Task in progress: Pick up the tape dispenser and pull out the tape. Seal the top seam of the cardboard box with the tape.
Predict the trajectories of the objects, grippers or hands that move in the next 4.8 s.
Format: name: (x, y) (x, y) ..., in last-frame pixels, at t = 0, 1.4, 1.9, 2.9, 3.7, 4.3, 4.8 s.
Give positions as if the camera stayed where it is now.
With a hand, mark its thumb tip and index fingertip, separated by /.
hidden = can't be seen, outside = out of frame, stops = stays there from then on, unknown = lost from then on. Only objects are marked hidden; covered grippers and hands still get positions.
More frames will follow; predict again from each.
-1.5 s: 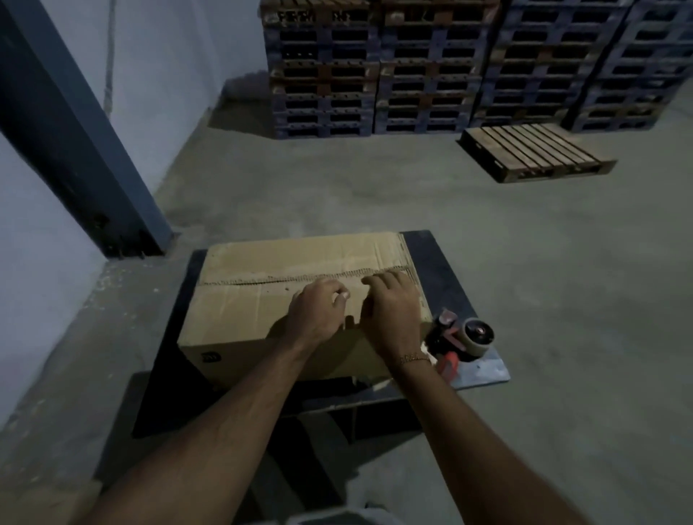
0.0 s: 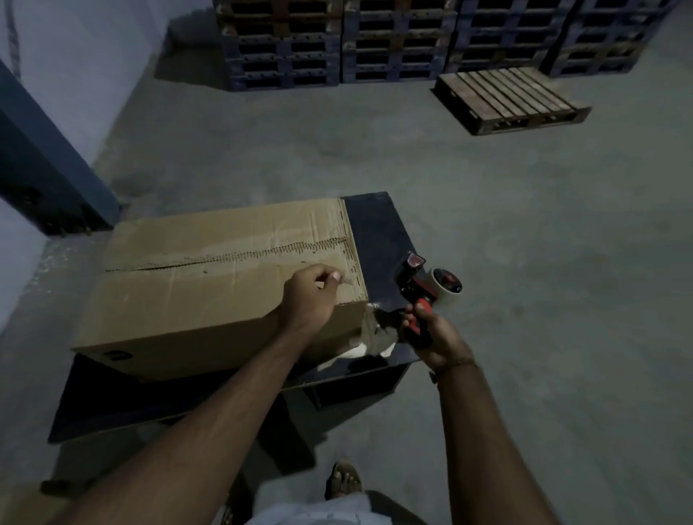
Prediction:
red tape dispenser with clear tape roll: (426, 292) (145, 191) (125, 203) (82, 231) (119, 237) (150, 250) (153, 251)
left hand: (335, 273)/(345, 280) (109, 206)/(149, 225) (110, 251)/(125, 252) (77, 274)/(66, 271) (82, 266)/(91, 273) (100, 271)/(102, 281) (95, 256)/(102, 255)
right hand: (415, 309)/(409, 308) (173, 201)/(169, 218) (156, 210)/(164, 219) (121, 219)/(127, 250) (134, 220)/(160, 248) (177, 236)/(183, 257) (180, 238)/(183, 254)

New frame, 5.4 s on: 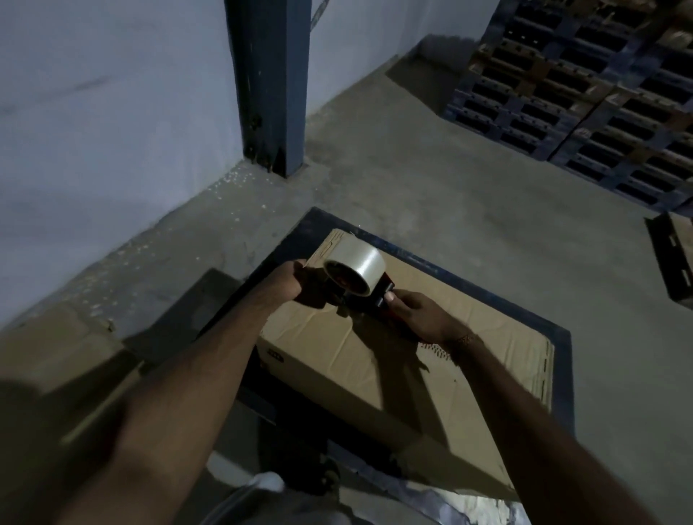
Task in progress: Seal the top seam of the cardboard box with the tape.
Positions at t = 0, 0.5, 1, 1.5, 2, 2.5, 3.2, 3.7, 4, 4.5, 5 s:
red tape dispenser with clear tape roll: (358, 283) (359, 283) (393, 304) (421, 323) (421, 322) (424, 324) (480, 358) (509, 373) (511, 372) (505, 372) (518, 383)
left hand: (301, 283)/(307, 269) (313, 272)/(317, 277) (310, 269)/(316, 269) (310, 268)/(316, 269) (324, 295)/(307, 271) (321, 295)/(307, 270) (324, 292)/(310, 269) (323, 296)/(305, 270) (418, 347)/(394, 298) (457, 366)/(426, 312) (442, 361)/(423, 312)
right hand: (388, 292)/(376, 303) (389, 294)/(377, 306) (426, 315)/(410, 323) (455, 337)/(439, 343) (455, 337)/(435, 338) (460, 340)/(440, 343) (520, 377)/(496, 369) (544, 392)/(539, 406) (546, 390)/(535, 399) (543, 392)/(529, 398) (553, 399)/(549, 415)

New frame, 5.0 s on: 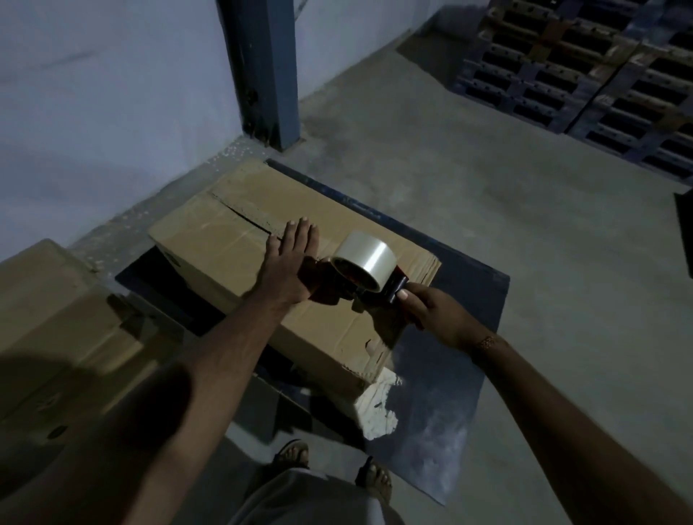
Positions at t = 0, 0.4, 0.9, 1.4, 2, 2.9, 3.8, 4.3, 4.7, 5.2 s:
red tape dispenser with clear tape roll: (368, 275) (421, 297) (446, 315) (452, 314) (465, 322) (473, 345) (454, 349) (466, 334) (466, 339) (449, 349)
left hand: (328, 271)/(312, 225) (329, 257)/(311, 226) (330, 255)/(309, 226) (402, 299)/(392, 259) (401, 292)/(391, 259) (417, 298)/(391, 259) (420, 302)/(394, 258) (424, 302)/(394, 259) (425, 302)/(395, 258) (419, 302)/(394, 259)
right hand: (401, 290)/(394, 304) (449, 314)/(446, 332) (480, 331)/(467, 342) (478, 334)/(474, 353) (493, 338)/(493, 361) (504, 367)/(485, 371) (478, 368)/(480, 383) (491, 359)/(485, 382) (493, 360)/(483, 375) (476, 369)/(477, 380)

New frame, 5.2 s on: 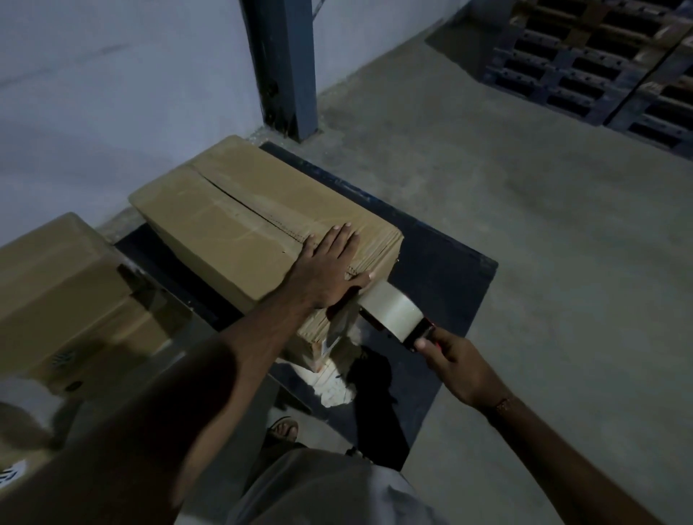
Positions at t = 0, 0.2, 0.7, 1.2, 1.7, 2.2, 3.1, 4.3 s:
red tape dispenser with clear tape roll: (393, 317) (407, 306) (405, 304) (396, 305) (441, 322) (441, 312) (450, 285) (333, 191)
left hand: (371, 271)/(355, 231) (370, 270)/(354, 231) (371, 272)/(355, 230) (366, 276)/(354, 231) (370, 271)/(354, 231) (371, 291)/(354, 231) (363, 265)/(354, 230) (203, 161)/(203, 143)
right hand: (415, 337)/(419, 349) (425, 326)/(426, 344) (426, 322)/(435, 345) (420, 326)/(431, 346) (450, 341)/(457, 366) (450, 336)/(453, 363) (442, 307)/(417, 325) (320, 209)/(305, 228)

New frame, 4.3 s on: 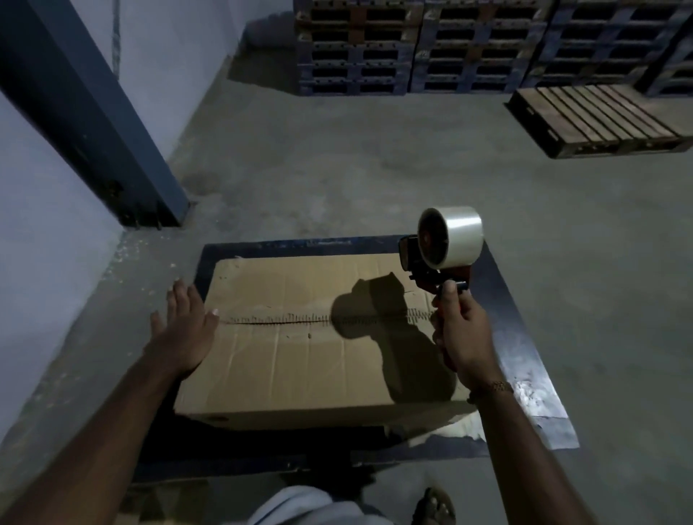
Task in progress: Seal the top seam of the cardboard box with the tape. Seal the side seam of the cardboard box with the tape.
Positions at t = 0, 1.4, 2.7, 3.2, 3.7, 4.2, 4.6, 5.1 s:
red tape dispenser with clear tape roll: (445, 258) (472, 249) (518, 256) (500, 268) (490, 268) stops
left hand: (213, 310)/(190, 290) (374, 264)/(400, 301) (459, 248)/(463, 253) (460, 246)/(452, 251) (457, 250)/(448, 251) (459, 249)/(442, 250) (451, 263)/(460, 257) (453, 255)/(454, 253)
right hand: (450, 281)/(434, 306) (485, 274)/(452, 302) (526, 281)/(496, 307) (508, 296)/(487, 312) (499, 291)/(476, 309) (496, 293)/(478, 314) (495, 293)/(478, 313) (494, 293)/(474, 307)

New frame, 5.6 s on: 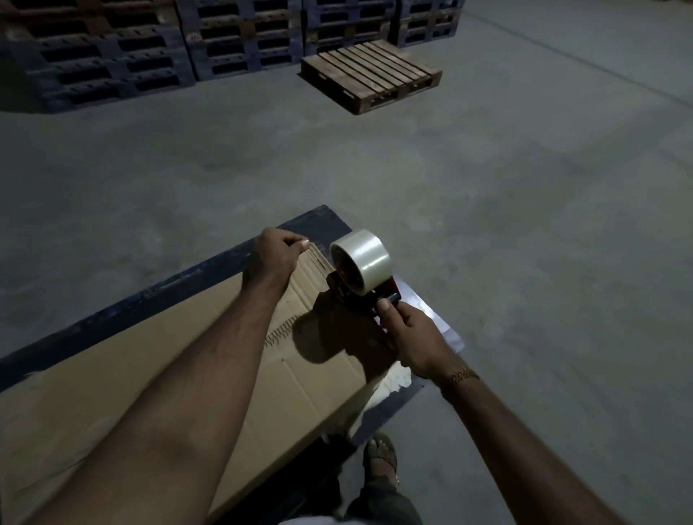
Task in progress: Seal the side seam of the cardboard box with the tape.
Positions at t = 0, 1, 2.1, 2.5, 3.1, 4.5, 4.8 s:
red tape dispenser with clear tape roll: (362, 278) (395, 314) (434, 362) (437, 368) (449, 390) (402, 435) (441, 419)
left hand: (306, 241)/(306, 241) (356, 305)/(320, 258) (390, 324)/(350, 279) (389, 330)/(352, 285) (394, 332)/(351, 285) (396, 333)/(353, 288) (401, 340)/(352, 287)
right hand: (382, 300)/(373, 317) (413, 338)/(405, 357) (456, 392)/(445, 408) (459, 398)/(449, 412) (469, 422)/(460, 440) (431, 463)/(433, 470) (458, 451)/(464, 478)

